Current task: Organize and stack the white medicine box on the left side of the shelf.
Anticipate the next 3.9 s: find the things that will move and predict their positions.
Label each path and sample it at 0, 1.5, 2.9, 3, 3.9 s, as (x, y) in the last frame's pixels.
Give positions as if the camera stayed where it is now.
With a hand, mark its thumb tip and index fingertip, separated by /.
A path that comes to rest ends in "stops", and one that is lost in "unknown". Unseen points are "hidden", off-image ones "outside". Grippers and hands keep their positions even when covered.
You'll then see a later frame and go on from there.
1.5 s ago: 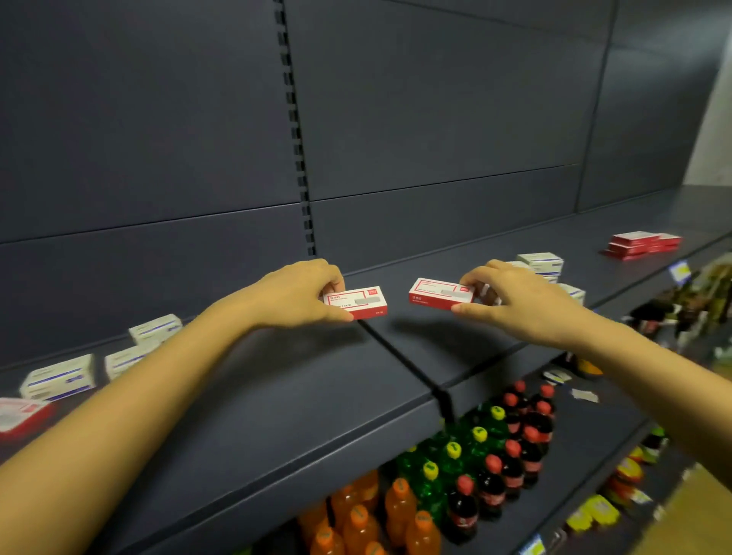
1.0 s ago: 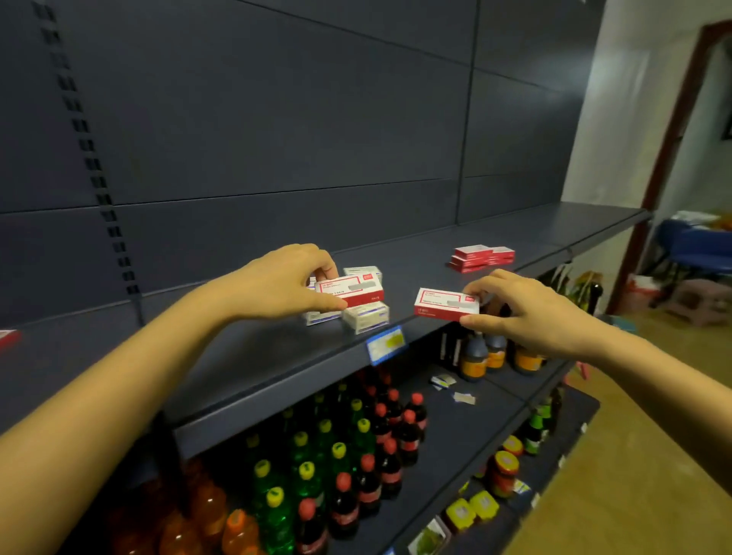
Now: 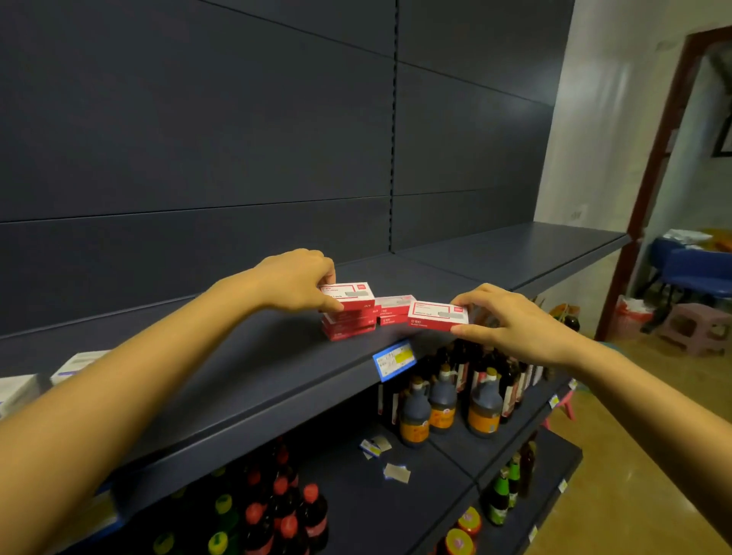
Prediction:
red medicine box: (438, 315) (401, 300) stops
left hand: (344, 304)/(330, 284) (154, 439)/(105, 437) unknown
right hand: (450, 327)/(446, 301) (256, 374)/(208, 344) unknown

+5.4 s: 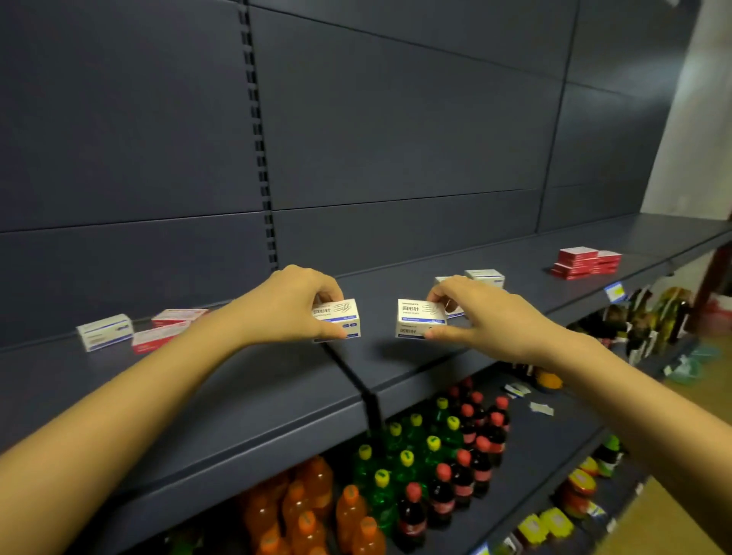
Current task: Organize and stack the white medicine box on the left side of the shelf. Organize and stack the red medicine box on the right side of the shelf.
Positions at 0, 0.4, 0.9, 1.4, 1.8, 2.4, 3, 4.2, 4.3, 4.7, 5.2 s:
white medicine box with blue stripe: (337, 318) (451, 329) (458, 323) stops
white medicine box with blue stripe: (421, 319) (537, 314) (521, 295) (498, 294) stops
white medicine box with blue stripe: (105, 332) (105, 332) (105, 332) (105, 332) (105, 332) (105, 332) (105, 332) (108, 329) (115, 312) (223, 323) (427, 339)
red medicine box: (159, 336) (159, 336) (159, 336) (159, 336) (159, 336) (159, 336) (159, 336) (190, 326) (203, 326) (308, 338) (520, 353)
left hand: (349, 331)/(346, 307) (469, 339)/(453, 315) (475, 328)/(453, 306) (455, 303)/(442, 302) (433, 305)/(414, 306) (197, 443)/(160, 439) (43, 397)/(27, 390) (97, 342)/(96, 320) (104, 328)/(104, 302) (207, 345)/(218, 313) (429, 358)/(421, 324)
right hand: (420, 327)/(425, 303) (541, 324)/(534, 298) (526, 301)/(516, 281) (504, 298)/(487, 281) (499, 277)/(473, 263) (300, 377)/(267, 358) (160, 354)/(156, 334) (182, 339)/(195, 304) (195, 337)/(209, 303) (300, 352)/(319, 317) (523, 366)/(526, 329)

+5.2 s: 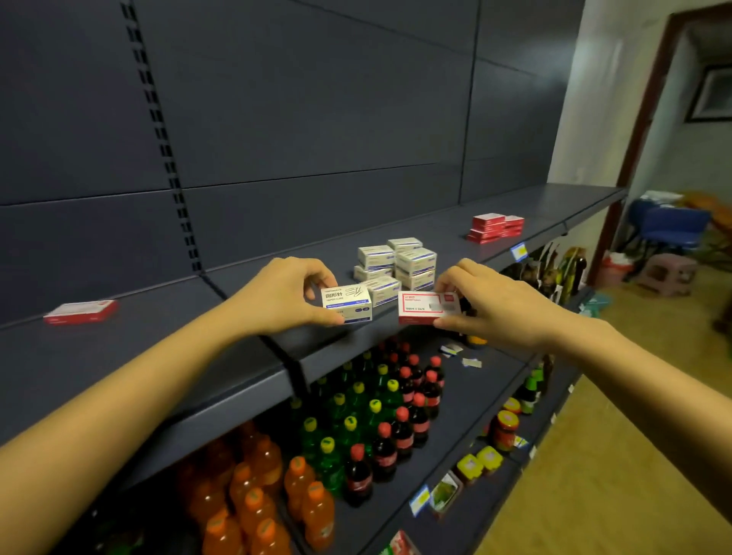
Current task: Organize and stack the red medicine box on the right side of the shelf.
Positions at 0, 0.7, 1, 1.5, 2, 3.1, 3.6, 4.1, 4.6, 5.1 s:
white medicine box with blue stripe: (347, 303) (374, 274) stops
red medicine box: (429, 307) (471, 276) (473, 250) (504, 228) (516, 210) hidden hidden hidden hidden hidden
left hand: (347, 320)/(339, 290) (385, 280)/(365, 269) (420, 233)/(400, 227) (463, 214)/(446, 208) (489, 217)/(469, 215) (454, 258)/(427, 254) (338, 400)/(281, 404) outside unknown
right hand: (430, 317)/(434, 285) (478, 284)/(472, 263) (479, 255)/(474, 239) (511, 230)/(504, 216) (524, 212)/(515, 203) (476, 236)/(453, 229) (367, 324)/(329, 313) (25, 500)/outside outside outside

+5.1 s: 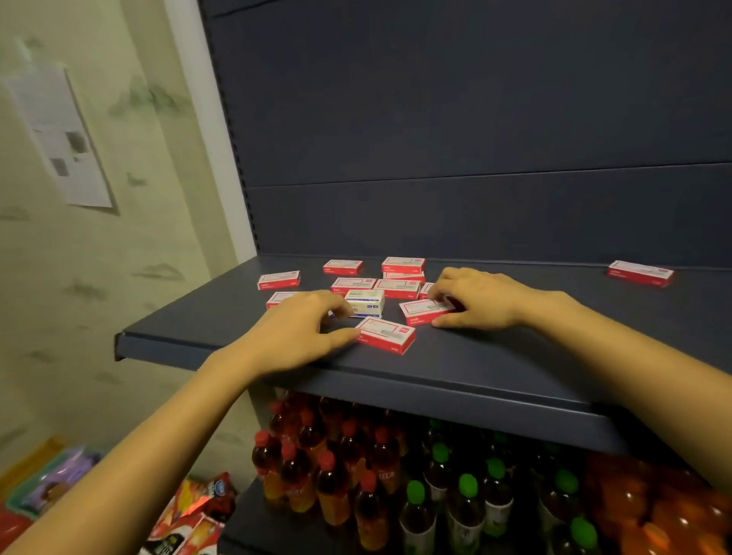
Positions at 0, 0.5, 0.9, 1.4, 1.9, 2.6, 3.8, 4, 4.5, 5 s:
red medicine box: (385, 334) (383, 333) (410, 326) outside hidden hidden hidden hidden hidden hidden
red medicine box: (427, 310) (453, 320) (535, 332) outside hidden hidden hidden hidden hidden hidden
left hand: (363, 327)/(358, 311) (376, 334)/(390, 305) (409, 337)/(421, 314) outside unknown
right hand: (428, 318)/(425, 291) (445, 330)/(461, 301) (528, 348)/(548, 315) outside unknown

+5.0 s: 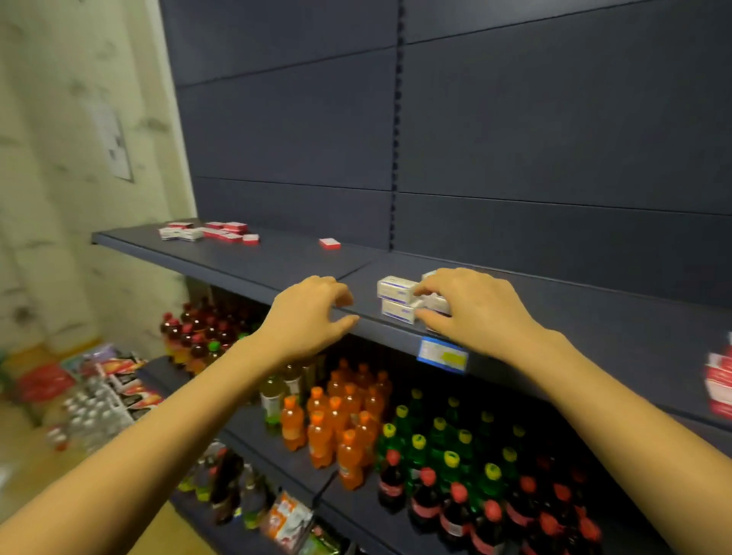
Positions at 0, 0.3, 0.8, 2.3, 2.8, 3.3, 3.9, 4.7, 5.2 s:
red medicine box: (231, 237) (231, 237) (231, 237) (224, 228) (219, 226) (224, 226) (265, 260) (495, 400) outside
red medicine box: (221, 233) (221, 233) (221, 233) (221, 233) (221, 233) (220, 219) (258, 246) (432, 324) (680, 383)
left hand: (363, 307)/(356, 293) (230, 293)/(227, 282) (144, 274)/(143, 266) (203, 220)/(212, 220) (213, 233)/(218, 230) (216, 224)/(221, 215) (252, 253)/(268, 241) (426, 338)/(444, 311) (668, 398)/(669, 356)
right hand: (413, 301)/(405, 282) (272, 281)/(274, 263) (195, 260)/(200, 248) (221, 231)/(236, 224) (217, 229)/(232, 220) (224, 229)/(240, 220) (264, 264)/(287, 251) (483, 404)/(530, 387) outside

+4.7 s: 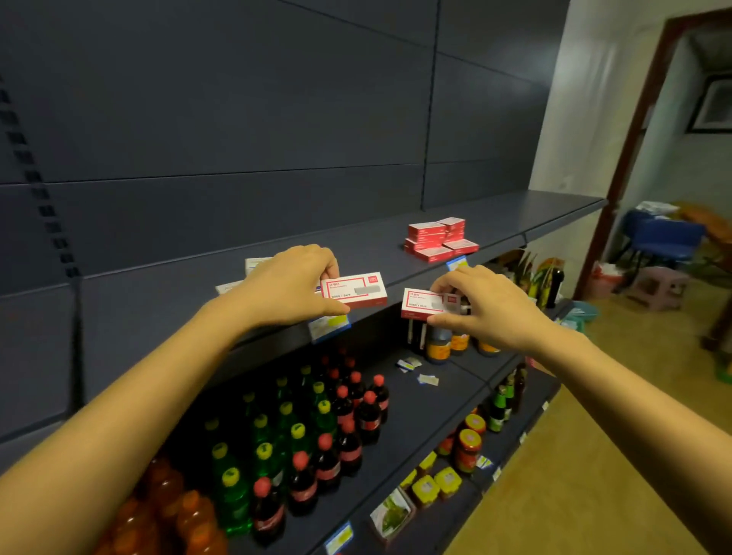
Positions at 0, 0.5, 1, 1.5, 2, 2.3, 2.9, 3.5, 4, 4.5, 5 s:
red medicine box: (430, 304) (490, 249) (493, 233) (484, 233) (490, 232) (495, 230) hidden hidden hidden hidden hidden
red medicine box: (355, 289) (444, 248) (448, 242) (452, 242) (451, 242) (451, 242) hidden hidden hidden hidden hidden
left hand: (352, 306)/(338, 278) (440, 259)/(423, 241) (440, 253)/(421, 238) (440, 247)/(425, 239) (405, 239)/(391, 237) (338, 275)/(314, 273) outside unknown
right hand: (425, 314)/(429, 286) (482, 258)/(478, 237) (482, 242)/(470, 226) (469, 239)/(460, 228) (450, 226)/(437, 217) (388, 251)/(369, 238) outside outside outside outside outside

